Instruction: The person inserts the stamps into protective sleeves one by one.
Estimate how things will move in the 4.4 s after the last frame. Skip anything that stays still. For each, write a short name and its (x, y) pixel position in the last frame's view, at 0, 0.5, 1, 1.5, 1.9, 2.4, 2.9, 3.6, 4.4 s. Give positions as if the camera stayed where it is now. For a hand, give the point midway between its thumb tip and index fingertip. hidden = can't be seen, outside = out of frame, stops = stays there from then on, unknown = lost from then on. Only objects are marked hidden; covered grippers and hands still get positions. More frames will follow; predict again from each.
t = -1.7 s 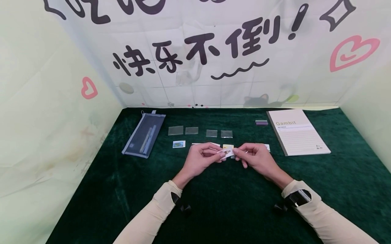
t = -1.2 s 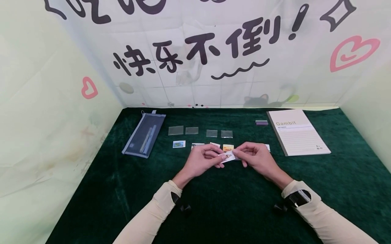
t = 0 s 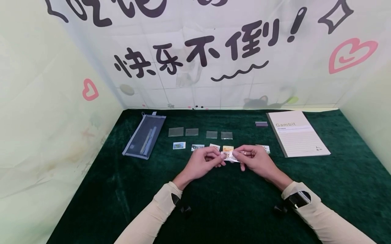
white stamp with dark red picture: (230, 157) (231, 157) (232, 158) (232, 159) (233, 160) (233, 160) (233, 159) (246, 150) (246, 150)
clear plastic sleeve: (232, 157) (232, 157) (232, 158) (233, 159) (233, 160) (234, 160) (234, 159) (247, 150) (247, 150)
left hand: (225, 158) (225, 158) (226, 159) (227, 160) (228, 161) (228, 161) (227, 161) (228, 150) (229, 150)
right hand: (234, 154) (234, 156) (233, 157) (232, 158) (232, 159) (232, 159) (234, 156) (247, 148) (247, 148)

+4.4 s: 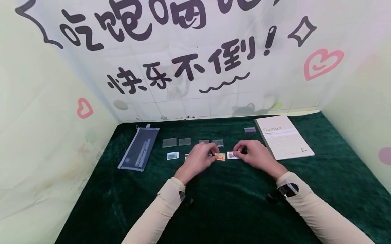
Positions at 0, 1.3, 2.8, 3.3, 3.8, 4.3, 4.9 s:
orange and yellow stamp: (220, 157) (220, 157) (207, 160) stops
clear plastic sleeve: (218, 143) (216, 144) (222, 166) (219, 167) (219, 164) stops
left hand: (219, 156) (219, 156) (206, 157) stops
right hand: (236, 153) (221, 144) (220, 161) (218, 164) (219, 161) stops

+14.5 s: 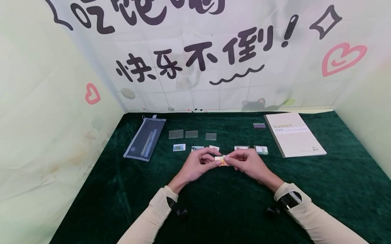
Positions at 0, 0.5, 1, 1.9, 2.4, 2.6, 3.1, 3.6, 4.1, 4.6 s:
orange and yellow stamp: (222, 161) (223, 160) (224, 162) (224, 163) (224, 163) (224, 163) (223, 158) (225, 151) stops
clear plastic sleeve: (224, 161) (224, 160) (224, 162) (225, 163) (224, 163) (224, 163) (223, 158) (226, 151) stops
left hand: (221, 158) (219, 159) (220, 161) (221, 162) (221, 162) (221, 161) (218, 155) (214, 148) stops
right hand: (227, 159) (227, 157) (227, 160) (226, 162) (226, 159) (226, 160) (226, 155) (227, 148) (226, 147) (216, 135)

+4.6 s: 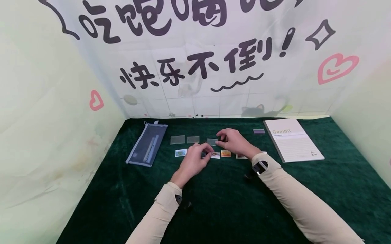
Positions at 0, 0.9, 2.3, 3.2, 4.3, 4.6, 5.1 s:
clear plastic sleeve: (213, 142) (216, 144) (227, 162) stops
right hand: (217, 140) (220, 141) (228, 160) stops

